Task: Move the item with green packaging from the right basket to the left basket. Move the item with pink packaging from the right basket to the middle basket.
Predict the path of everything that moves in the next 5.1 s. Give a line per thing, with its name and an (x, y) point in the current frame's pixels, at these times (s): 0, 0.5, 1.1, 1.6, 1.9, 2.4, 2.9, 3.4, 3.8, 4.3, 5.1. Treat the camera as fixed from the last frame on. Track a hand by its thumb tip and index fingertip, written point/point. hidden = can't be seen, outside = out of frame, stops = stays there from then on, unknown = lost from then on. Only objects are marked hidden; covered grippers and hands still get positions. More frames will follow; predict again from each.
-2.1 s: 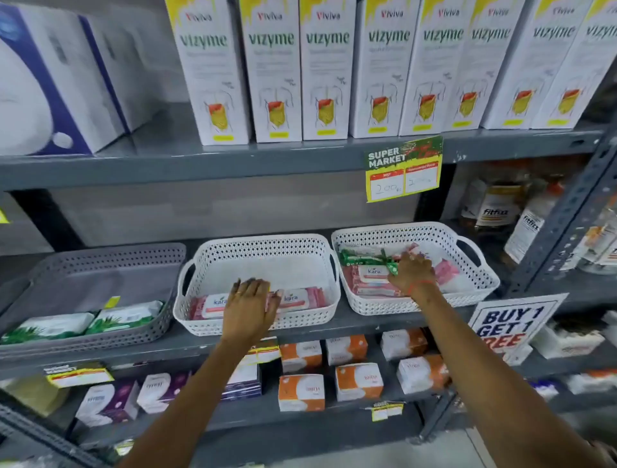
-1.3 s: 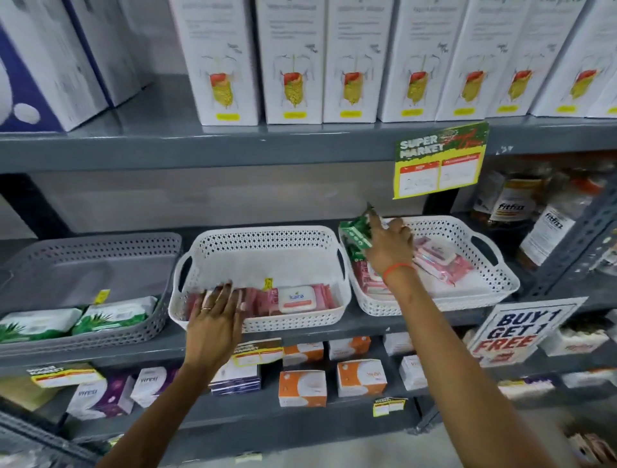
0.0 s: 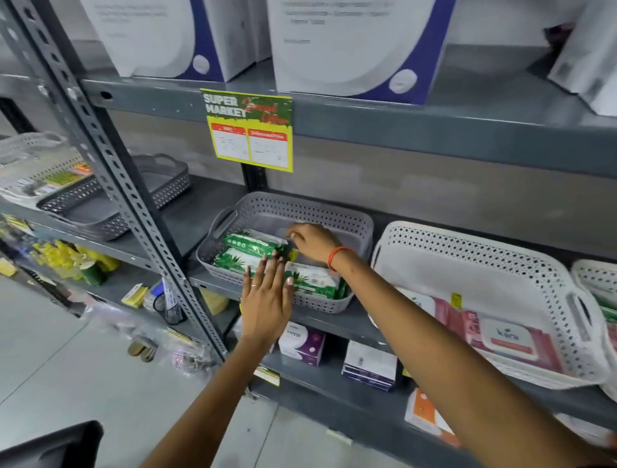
green wipes pack: outside outside (596, 303) (559, 241) (357, 220) (308, 259) (318, 259) stops
pink Kara wipes pack: outside outside outside outside outside outside outside outside (518, 270) (411, 282) (413, 281)
left hand: (293, 281)/(283, 257) (464, 336)/(432, 296) (485, 341)/(453, 317) (393, 307)/(367, 277) (304, 284)/(278, 266) (305, 286)/(281, 261) (462, 336)/(427, 306) (470, 341)/(431, 318) (428, 323)/(385, 285) (437, 328)/(393, 277) (554, 360)/(508, 323)
right hand: (298, 232)/(290, 234) (553, 270)/(548, 255) (608, 323)/(599, 286) (536, 260)/(574, 226) (360, 249)/(370, 204) (331, 258)/(315, 245) (564, 288)/(547, 272) outside (499, 290)/(518, 255) (440, 283)/(412, 262) outside

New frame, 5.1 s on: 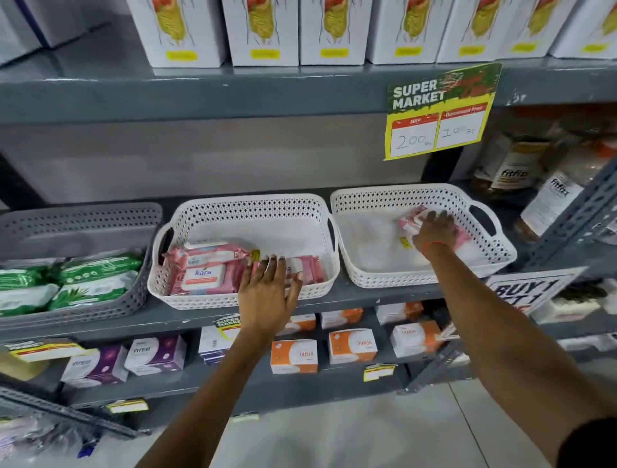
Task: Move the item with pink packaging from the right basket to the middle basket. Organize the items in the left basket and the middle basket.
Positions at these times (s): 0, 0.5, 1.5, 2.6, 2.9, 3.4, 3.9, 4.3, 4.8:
green wipes pack: (21, 275) (21, 275) (21, 275) (21, 275) (21, 275) (21, 275) (21, 275) (21, 275) (1, 276)
green wipes pack: (99, 266) (99, 266) (99, 266) (99, 266) (99, 266) (99, 266) (99, 266) (101, 264) (108, 248)
pink Kara wipes pack: (207, 255) (207, 255) (207, 255) (207, 255) (204, 251) (213, 239) stops
pink Kara wipes pack: (424, 227) (398, 210) (274, 247) (276, 235) (293, 234) stops
left hand: (297, 275)/(279, 259) (292, 277)/(272, 252) (210, 282)/(182, 252) (237, 277)/(211, 243) (195, 276)/(162, 248) (196, 277)/(163, 248) (143, 277)/(105, 254) (27, 294)/(22, 284) outside
right hand: (414, 238)/(435, 214) (383, 221)/(415, 208) (290, 244)/(276, 224) (275, 247)/(271, 210) (213, 270)/(214, 241) (219, 256)/(215, 224) (152, 237)/(154, 205) (97, 277)/(91, 250) (15, 274)/(24, 242)

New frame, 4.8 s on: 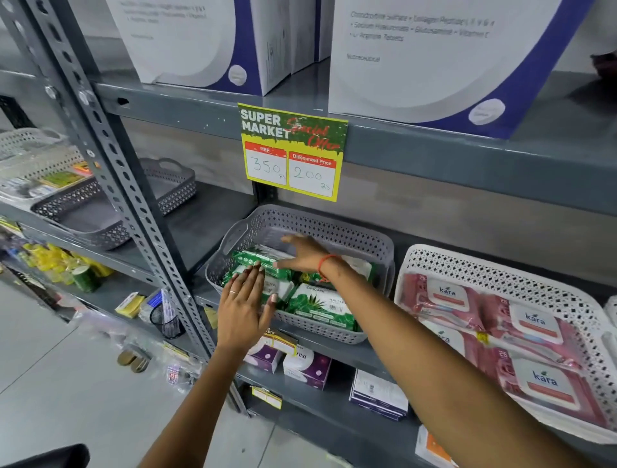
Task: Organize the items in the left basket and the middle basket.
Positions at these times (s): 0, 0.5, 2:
green wipes pack: (262, 261) (274, 250) (295, 254)
left hand: (273, 289)/(260, 277) (273, 294)/(262, 278) (478, 329)/(465, 293)
right hand: (275, 264)/(281, 236) (278, 264)/(277, 234) (495, 329)/(511, 303)

